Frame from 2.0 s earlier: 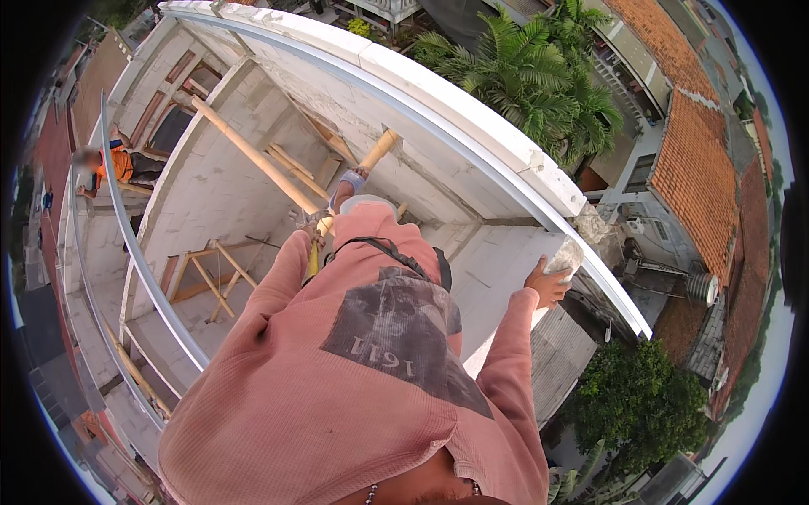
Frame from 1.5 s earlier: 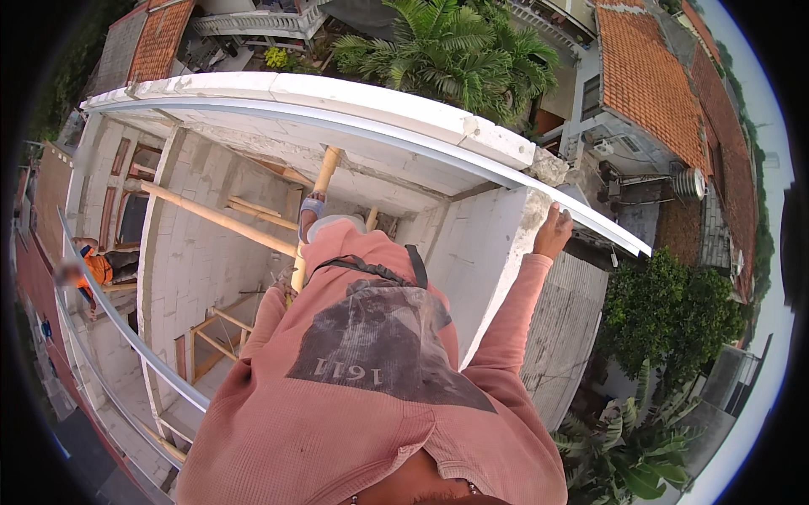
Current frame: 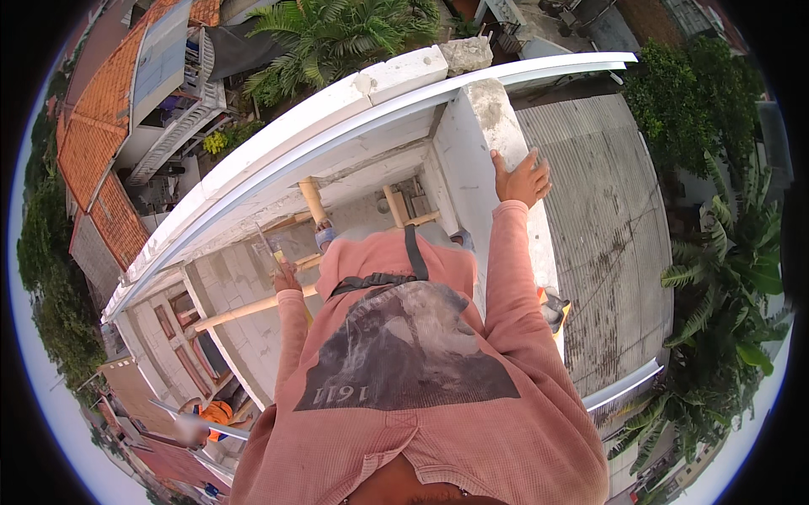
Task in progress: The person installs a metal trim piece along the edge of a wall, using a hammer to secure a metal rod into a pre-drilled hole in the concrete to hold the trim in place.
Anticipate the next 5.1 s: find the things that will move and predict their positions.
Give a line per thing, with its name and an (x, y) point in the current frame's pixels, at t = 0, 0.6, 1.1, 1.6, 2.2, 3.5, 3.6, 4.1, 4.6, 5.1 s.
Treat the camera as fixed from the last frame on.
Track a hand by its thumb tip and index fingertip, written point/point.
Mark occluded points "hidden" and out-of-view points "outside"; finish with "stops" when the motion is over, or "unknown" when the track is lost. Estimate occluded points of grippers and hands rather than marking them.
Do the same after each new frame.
yellow-handled claw hammer with metal rod: (281, 260) (316, 100) (322, 111) (323, 110) (320, 110) (494, 132) (498, 139) (479, 113) stops
left hand: (282, 255)/(292, 264) (319, 85)/(321, 98) (328, 94)/(333, 107) (331, 92)/(332, 105) (324, 93)/(325, 108) (518, 131)/(518, 125) (520, 143)/(517, 134) (500, 116)/(505, 109) (508, 122)/(504, 105) (503, 127)/(507, 106)
right hand: (496, 154)/(539, 151) (492, 166)/(535, 162) (489, 174)/(533, 160) (488, 171)/(532, 157) (485, 168)/(529, 157) (560, 184)/(556, 174) (564, 211)/(562, 197) (561, 366)/(564, 382) (558, 344)/(562, 359) unknown

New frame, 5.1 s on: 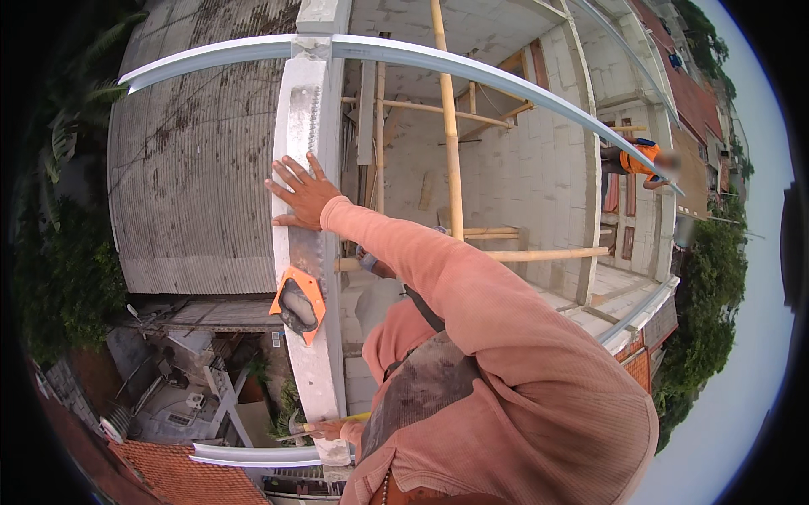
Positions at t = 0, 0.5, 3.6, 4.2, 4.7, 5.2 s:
yellow-handled claw hammer with metal rod: (324, 425) (333, 422) (263, 148) (264, 146) (270, 129) (281, 120)
left hand: (306, 412)/(298, 421) (326, 418)/(310, 423) (258, 115)/(251, 120) (264, 117)/(248, 125) (270, 103)/(252, 109) (311, 86)/(294, 86)

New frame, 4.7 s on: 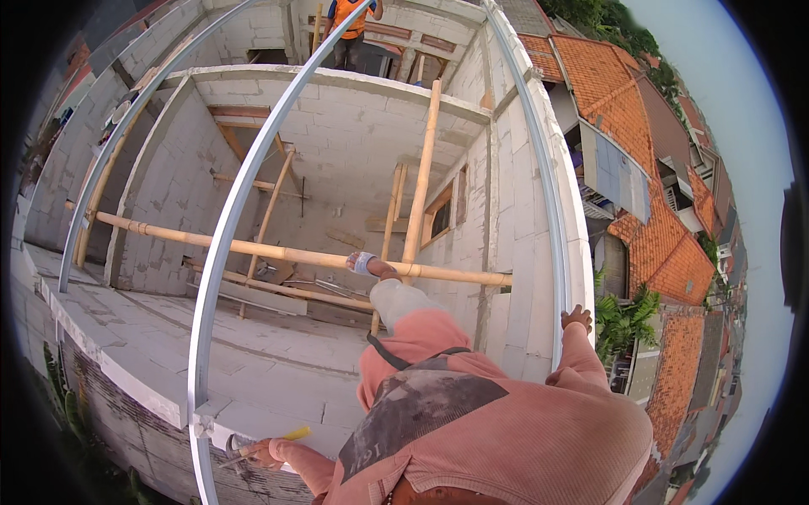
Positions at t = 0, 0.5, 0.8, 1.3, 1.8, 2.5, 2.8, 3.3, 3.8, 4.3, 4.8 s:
yellow-handled claw hammer with metal rod: (263, 446) (256, 437) (255, 435) (253, 432) (251, 435) (247, 450) (248, 447) (251, 446) (250, 445) (259, 448) (258, 424)
left hand: (243, 446)/(247, 455) (230, 415)/(229, 421) (228, 411)/(225, 416) (229, 421)/(229, 425) (228, 427)/(229, 431) (222, 433)/(224, 437) (222, 436)/(226, 440) (221, 434)/(224, 438) (223, 434)/(227, 438) (237, 441)/(243, 446) (240, 436)/(246, 449)
right hand: (560, 313)/(575, 307) (560, 392)/(578, 389) (563, 394)/(584, 393) (566, 377)/(580, 379) (564, 378)/(580, 383) (557, 380)/(576, 388) (555, 383)/(576, 389) (554, 381)/(576, 387) (553, 382)/(576, 386) (561, 375)/(585, 377) (523, 344)/(538, 325)

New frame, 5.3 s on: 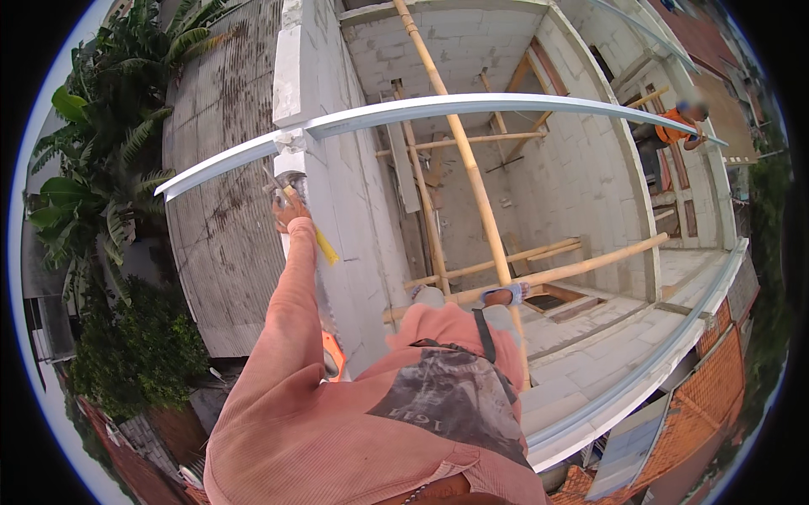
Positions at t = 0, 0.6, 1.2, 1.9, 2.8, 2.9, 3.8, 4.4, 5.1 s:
yellow-handled claw hammer with metal rod: (300, 215) (307, 207) (303, 210) (293, 221) (320, 246) (330, 268) (325, 269) (329, 360) (502, 496)
left hand: (293, 188)/(300, 201) (300, 183)/(304, 195) (294, 188)/(304, 198) (277, 200)/(289, 205) (306, 236)/(313, 241) (313, 257)/(318, 262) (308, 261)/(313, 262) (304, 367)/(319, 350) outside/(501, 495)
right hand: (499, 416)/(515, 411) (386, 186)/(385, 127) (461, 309)/(469, 286) (478, 313)/(479, 292) (490, 192)/(495, 155) (464, 87)/(471, 61) (345, 223)/(334, 204) (303, 289)/(285, 273) (298, 305)/(294, 288)

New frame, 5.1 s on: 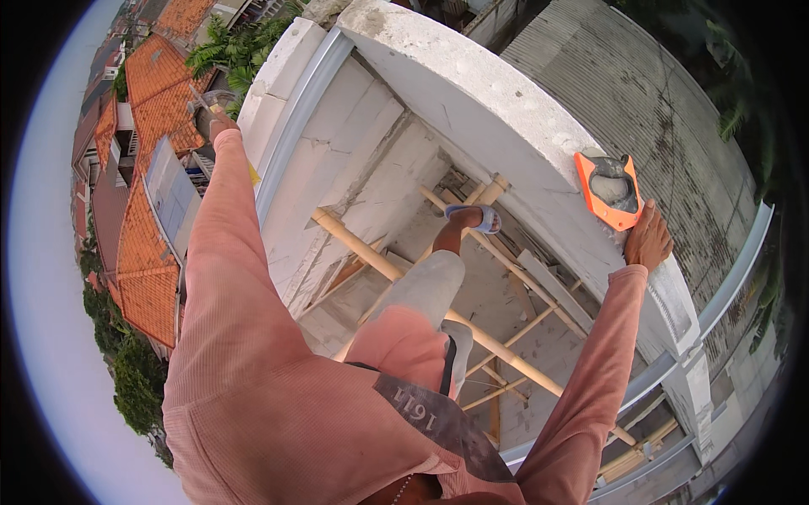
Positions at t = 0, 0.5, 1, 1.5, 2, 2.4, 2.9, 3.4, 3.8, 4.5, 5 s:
yellow-handled claw hammer with metal rod: (221, 126) (237, 133) (245, 136) (243, 144) (240, 144) (210, 160) (271, 140) (292, 192) (377, 185) (366, 173) (366, 173)
left hand: (220, 104)/(223, 124) (228, 108)/(239, 119) (231, 112)/(244, 118) (231, 120)/(246, 131) (225, 122)/(239, 130) (222, 128)/(238, 131) (218, 155)/(234, 151) (269, 182)/(296, 171) (372, 171)/(392, 177) (354, 161)/(370, 165) (359, 160)/(376, 156)
right hand: (647, 203)/(650, 206) (653, 199)/(657, 198) (659, 207)/(662, 206) (663, 216)/(662, 221) (677, 217)/(669, 216) (689, 208)/(696, 212) (698, 208)/(713, 218) (703, 206)/(721, 223) (716, 203)/(732, 214) (397, 36)/(427, 6) (419, 54)/(440, 28)

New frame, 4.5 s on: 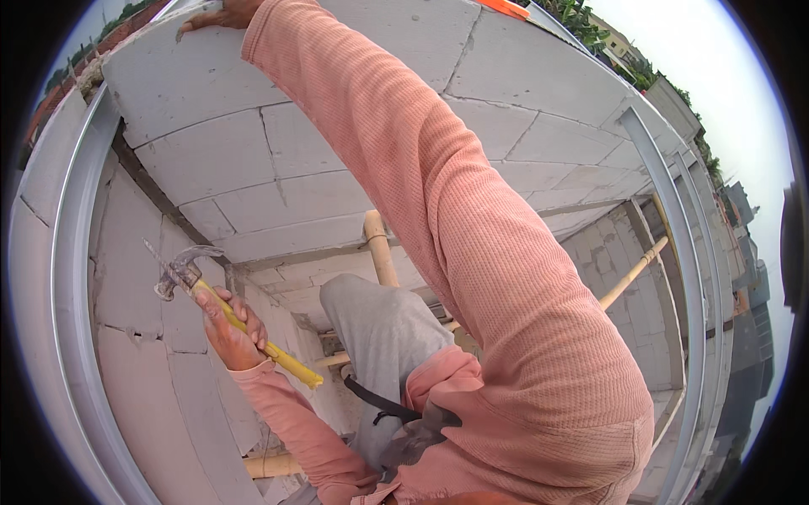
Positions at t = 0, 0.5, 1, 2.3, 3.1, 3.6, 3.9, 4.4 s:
yellow-handled claw hammer with metal rod: (225, 311) (226, 314) (215, 316) (257, 315) (261, 311) (264, 308) (265, 310) (211, 323)
left hand: (191, 299)/(221, 297) (197, 292)/(219, 278) (186, 297)/(222, 292) (236, 295)/(263, 300) (241, 293)/(268, 297) (248, 290)/(273, 293) (245, 300)/(273, 298) (184, 316)/(217, 302)
right hand: (179, 27)/outside (214, 20)/outside (202, 34)/(196, 4) (207, 23)/outside outside (212, 4)/outside (219, 6)/outside (241, 88)/(228, 106)

